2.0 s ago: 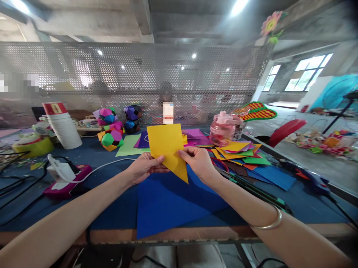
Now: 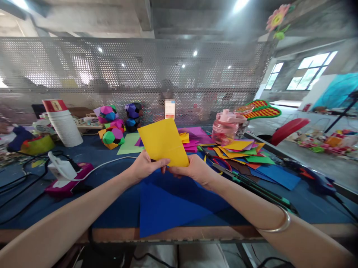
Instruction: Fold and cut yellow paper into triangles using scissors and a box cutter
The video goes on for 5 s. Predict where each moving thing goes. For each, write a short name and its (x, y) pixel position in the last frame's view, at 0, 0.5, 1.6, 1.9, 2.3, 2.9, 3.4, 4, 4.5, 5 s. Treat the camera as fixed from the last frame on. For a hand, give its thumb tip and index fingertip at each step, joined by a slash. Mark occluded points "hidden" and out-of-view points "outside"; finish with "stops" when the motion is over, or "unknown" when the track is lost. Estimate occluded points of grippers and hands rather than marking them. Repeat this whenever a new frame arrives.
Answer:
yellow paper piece: (163, 142) (164, 143) (144, 131) (159, 141) (162, 143) (165, 144) (168, 143) (159, 141) (139, 132) (170, 158)
left hand: (174, 161)/(164, 170) (174, 162)/(166, 167) (152, 147)/(143, 155) (167, 158)/(159, 163) (170, 163)/(163, 167) (164, 163)/(161, 162) (161, 154)/(154, 159) (169, 160)/(163, 163) (150, 141)/(143, 147) (169, 167)/(165, 183)
right hand: (168, 169)/(168, 169) (169, 167)/(167, 167) (179, 151)/(180, 161) (171, 158)/(172, 167) (168, 169)/(169, 169) (170, 169)/(170, 167) (172, 166)/(174, 165) (170, 166)/(171, 168) (184, 149)/(188, 155) (189, 167)/(179, 167)

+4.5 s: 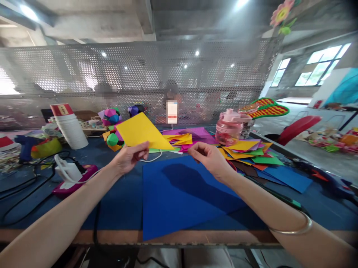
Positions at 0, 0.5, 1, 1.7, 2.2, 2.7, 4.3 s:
yellow paper piece: (141, 133) (172, 160) (184, 190) (185, 188) (184, 185) (185, 181) (187, 182)
left hand: (152, 142)/(145, 148) (171, 168)/(167, 185) (170, 202)/(168, 196) (172, 194)/(170, 192) (170, 193)/(169, 192) (172, 186)/(167, 191) (169, 188)/(187, 190)
right hand: (186, 150)/(191, 156) (191, 169)/(182, 168) (206, 205)/(191, 204) (211, 199)/(198, 192) (207, 194)/(200, 189) (201, 189)/(203, 167) (201, 184)/(199, 182)

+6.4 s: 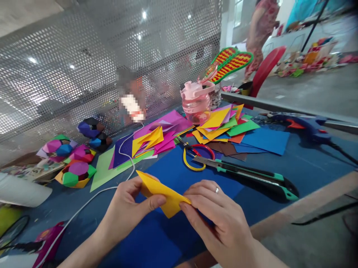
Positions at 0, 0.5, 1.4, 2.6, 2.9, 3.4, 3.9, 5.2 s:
yellow paper piece: (164, 195) (162, 206) (162, 208) (158, 205) (156, 210) (160, 226) (168, 228) (163, 224)
left hand: (167, 194)/(162, 191) (168, 194)/(167, 194) (160, 187)/(169, 187) (154, 190)/(157, 195) (154, 188)/(157, 194) (167, 196)/(160, 212) (169, 196)/(168, 200) (152, 261)/outside
right hand: (185, 204)/(180, 212) (185, 205)/(169, 179) (187, 207)/(167, 182) (186, 202)/(181, 175) (183, 201)/(178, 186) (170, 202)/(176, 210) (179, 200)/(183, 210) (175, 201)/(180, 210)

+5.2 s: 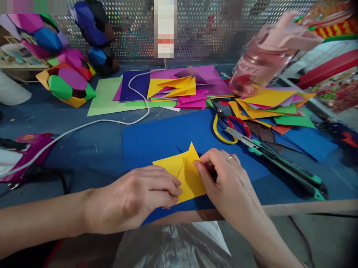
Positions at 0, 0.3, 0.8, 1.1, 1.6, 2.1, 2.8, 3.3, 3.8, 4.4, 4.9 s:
yellow paper piece: (182, 177) (183, 174) (185, 166) (185, 168) (178, 172) (169, 170) (168, 170) (170, 172) (175, 172) (176, 172) (183, 171)
left hand: (168, 203)/(180, 213) (170, 200)/(179, 181) (170, 175)/(165, 180) (171, 180)/(167, 188) (164, 178)/(166, 187) (162, 177)/(163, 179) (160, 177)/(162, 179) (159, 183)/(163, 188) (165, 202)/(171, 200) (165, 207)/(169, 206) (162, 203)/(169, 199)
right hand: (199, 161)/(203, 171) (201, 160)/(206, 169) (204, 158)/(210, 165) (204, 159)/(208, 166) (196, 168)/(179, 166) (166, 181)/(166, 185) (165, 182)/(166, 187) (166, 181)/(170, 173) (167, 179)/(172, 169) (173, 187)/(170, 158) (194, 183)/(193, 144)

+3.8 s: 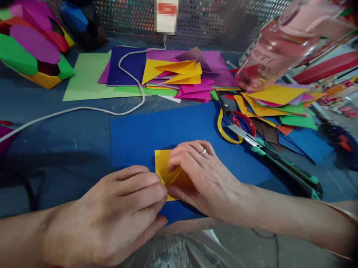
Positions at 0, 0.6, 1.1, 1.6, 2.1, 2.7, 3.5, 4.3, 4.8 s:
yellow paper piece: (175, 176) (176, 176) (183, 174) (182, 175) (178, 171) (159, 143) (162, 105) (166, 103) (159, 106)
left hand: (163, 213)/(169, 208) (163, 220)/(166, 216) (159, 213)/(166, 207) (158, 212)/(165, 211) (182, 189)/(173, 156) (178, 138)/(163, 129) unknown
right hand: (166, 185)/(172, 172) (173, 194)/(169, 160) (197, 189)/(197, 144) (211, 183)/(211, 145) (187, 186)/(193, 152) (174, 140)/(182, 146) (181, 116)/(175, 123) (182, 113)/(178, 124) (177, 108)/(174, 115)

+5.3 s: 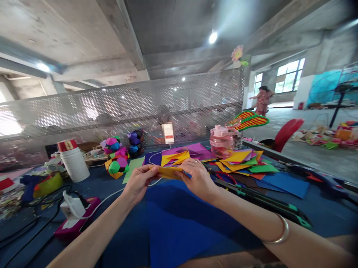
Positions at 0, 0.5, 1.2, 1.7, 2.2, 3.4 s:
yellow paper piece: (169, 173) (169, 175) (169, 179) (163, 204) (170, 212) (159, 191)
left hand: (160, 167)/(159, 168) (159, 166)/(155, 170) (161, 170)/(157, 170) (168, 177)/(161, 185) (174, 181)/(164, 188) (160, 168)/(156, 175)
right hand: (175, 171)/(177, 176) (177, 174)/(179, 178) (178, 175)/(180, 179) (171, 194)/(177, 196) (166, 186)/(177, 193) (170, 177)/(182, 187)

